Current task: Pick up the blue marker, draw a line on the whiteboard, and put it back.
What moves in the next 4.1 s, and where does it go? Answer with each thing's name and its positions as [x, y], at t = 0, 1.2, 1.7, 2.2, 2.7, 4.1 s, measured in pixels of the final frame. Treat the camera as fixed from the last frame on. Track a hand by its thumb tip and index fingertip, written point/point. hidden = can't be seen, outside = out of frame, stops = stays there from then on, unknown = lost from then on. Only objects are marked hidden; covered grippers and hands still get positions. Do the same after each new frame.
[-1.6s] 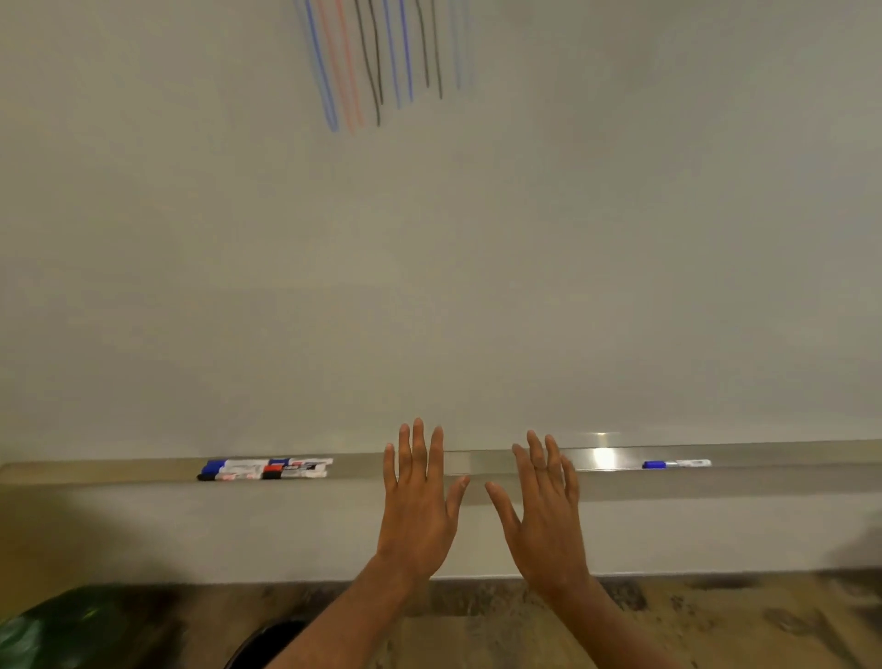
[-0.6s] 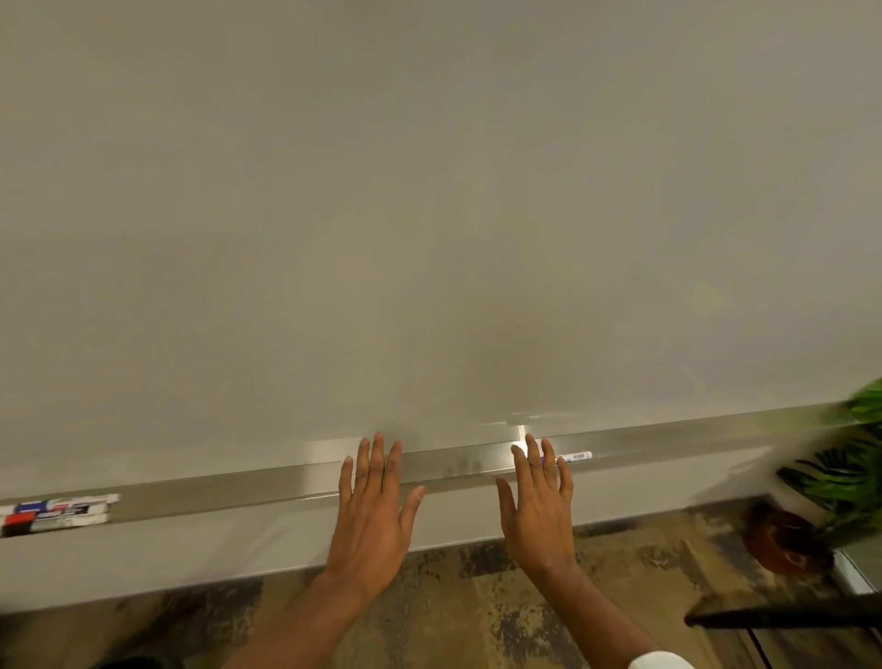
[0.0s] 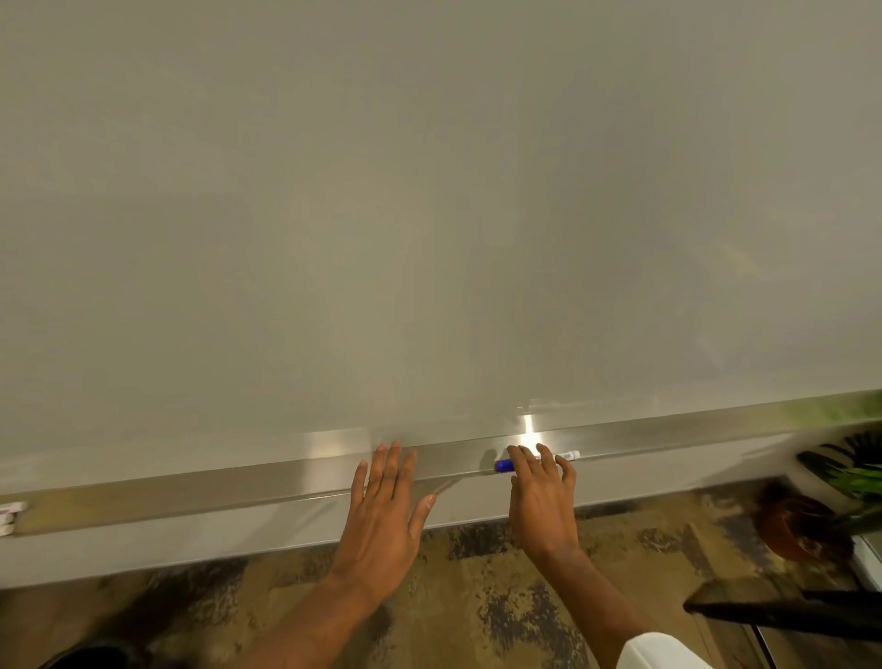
blue whiteboard marker: [537, 461] [455, 445] [309, 433] outside outside hidden
blue marker cap: [504, 466] [440, 427] [273, 390] outside hidden hidden
left hand: [429, 496]/[412, 451] [428, 437]/[423, 404] [277, 392]/[306, 376] outside unknown
right hand: [513, 495]/[512, 459] [440, 441]/[437, 418] [285, 411]/[270, 394] outside unknown

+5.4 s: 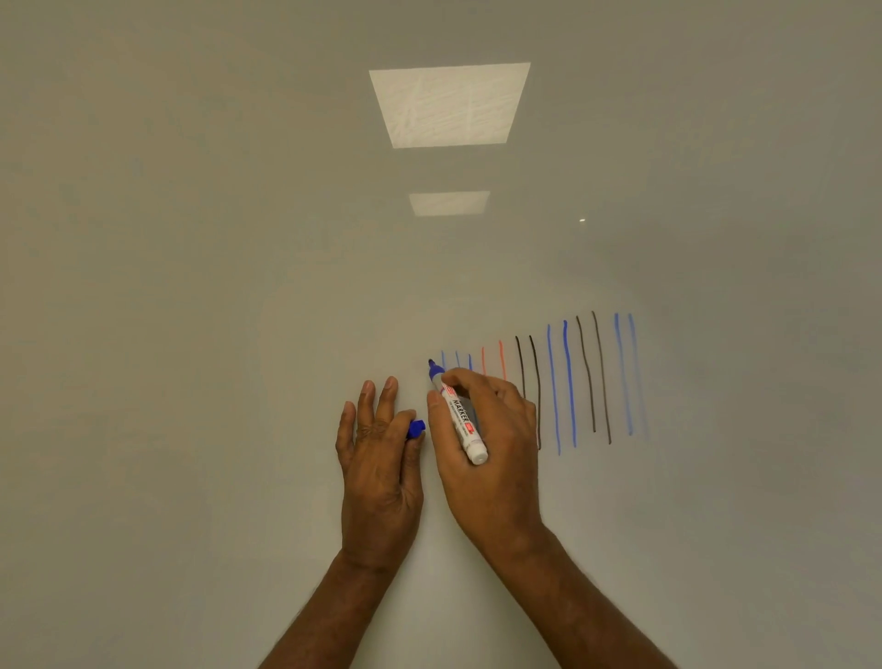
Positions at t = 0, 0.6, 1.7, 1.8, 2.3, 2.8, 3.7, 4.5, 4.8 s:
blue whiteboard marker: [459, 412] [507, 578] [540, 662] [543, 667] outside outside outside outside outside
blue marker cap: [415, 429] [397, 430] [478, 591] [480, 600] [469, 654] outside outside outside outside
left hand: [416, 428]/[413, 403] [404, 434]/[383, 395] [453, 582]/[473, 552] [458, 591]/[479, 562] [457, 655]/[469, 617] outside outside outside outside
right hand: [444, 407]/[460, 383] [473, 569]/[483, 522] outside/[518, 620] outside/[522, 629] outside outside outside outside outside

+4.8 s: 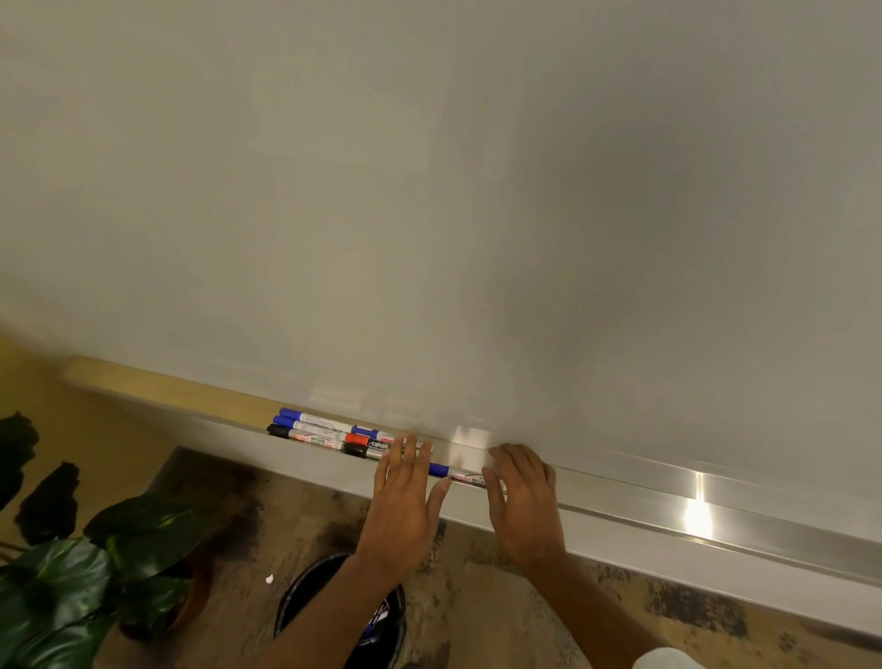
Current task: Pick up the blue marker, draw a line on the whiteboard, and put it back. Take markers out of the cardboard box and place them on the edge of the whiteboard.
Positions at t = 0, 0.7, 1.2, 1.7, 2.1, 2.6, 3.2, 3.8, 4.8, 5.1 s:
left hand: [447, 482]/[427, 435] [568, 504]/[522, 429] [722, 612]/[665, 483] outside outside unknown
right hand: [492, 469]/[493, 458] [602, 519]/[618, 461] outside/[809, 557] outside unknown

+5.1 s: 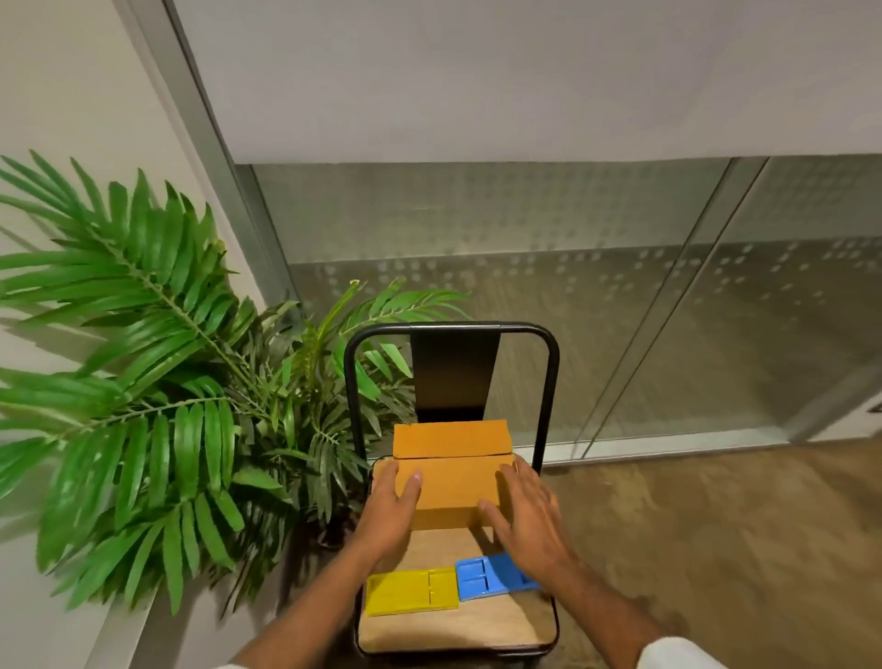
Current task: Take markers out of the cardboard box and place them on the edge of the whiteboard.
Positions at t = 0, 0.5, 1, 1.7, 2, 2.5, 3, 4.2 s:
left hand: [419, 466]/[403, 460] [385, 450]/[394, 451] [425, 485]/[419, 480] [454, 518]/[419, 476] [452, 484]/[416, 445] [415, 481]/[421, 424] [418, 477]/[412, 425] [430, 459]/[417, 421]
right hand: [482, 498]/[499, 466] [505, 458]/[517, 439] [491, 480]/[493, 492] [470, 470]/[474, 430] [461, 452]/[474, 409] [453, 485]/[471, 425] [474, 481]/[470, 427] [513, 479]/[515, 446]

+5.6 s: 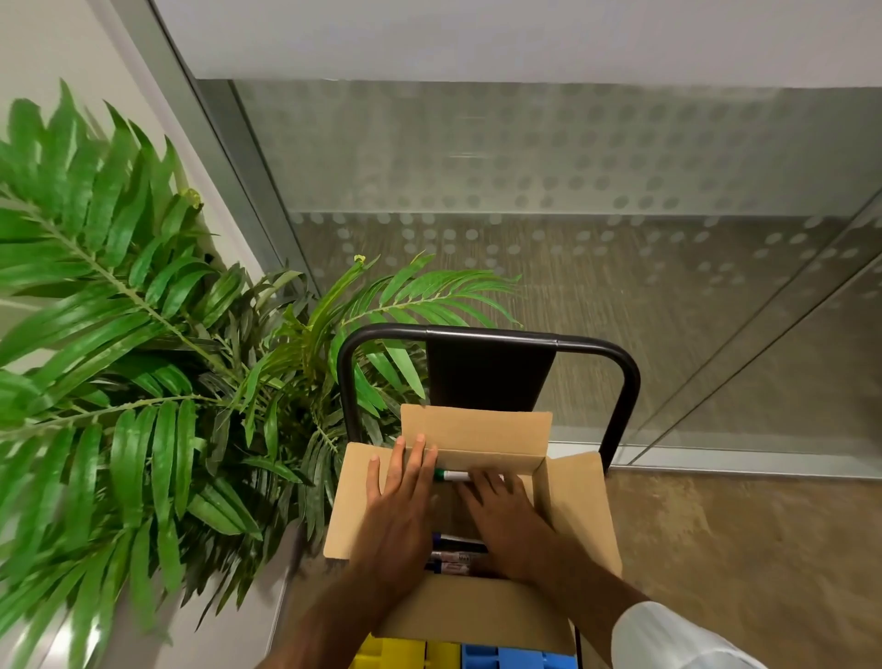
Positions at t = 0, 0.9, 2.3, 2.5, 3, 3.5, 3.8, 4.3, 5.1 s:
bunch of green, black and blue markers: [456, 552] [456, 524] [449, 510] [459, 497] [469, 476] [483, 465] [529, 463] [599, 491] [567, 501]
left hand: [430, 495]/[428, 444] [427, 500]/[427, 448] [405, 486]/[422, 443] [408, 473]/[414, 445] [403, 484]/[387, 447] [405, 604]/[415, 555] [421, 562]/[410, 500] [439, 569]/[411, 458] [463, 544]/[419, 425]
right hand: [462, 553]/[457, 473] [458, 531]/[453, 484] [448, 523]/[448, 497] [461, 516]/[464, 476] [489, 488]/[491, 422] [497, 482]/[491, 430] [534, 484]/[536, 430] [573, 490]/[567, 479] [545, 504]/[541, 485]

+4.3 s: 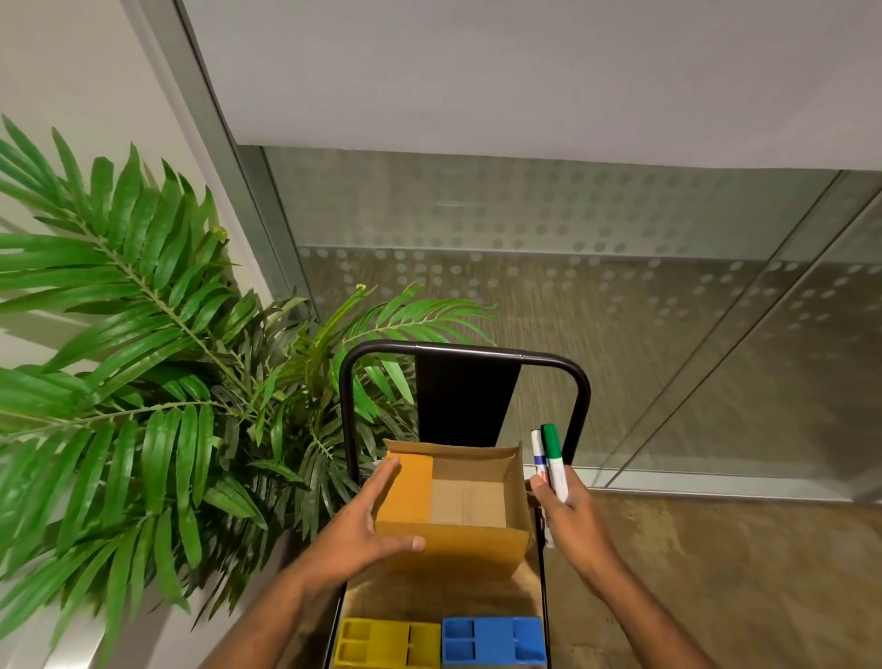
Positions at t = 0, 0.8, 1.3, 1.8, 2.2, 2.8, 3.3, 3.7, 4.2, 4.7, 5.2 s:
bunch of green, black and blue markers: [551, 470] [527, 481] [513, 478] [459, 509] [456, 517] [425, 532] [419, 650] outside hidden hidden hidden
left hand: [423, 544]/[400, 454] [443, 526]/[408, 427] [439, 503]/[417, 439] [436, 531]/[430, 498] [434, 547]/[428, 537] [402, 548]/[393, 488] outside/[394, 609] outside unknown
right hand: [535, 478]/[531, 471] [512, 490]/[510, 478] [515, 499]/[518, 464] [473, 507]/[472, 473] [465, 523]/[465, 487] [449, 572]/[442, 526] outside/[438, 656] outside unknown

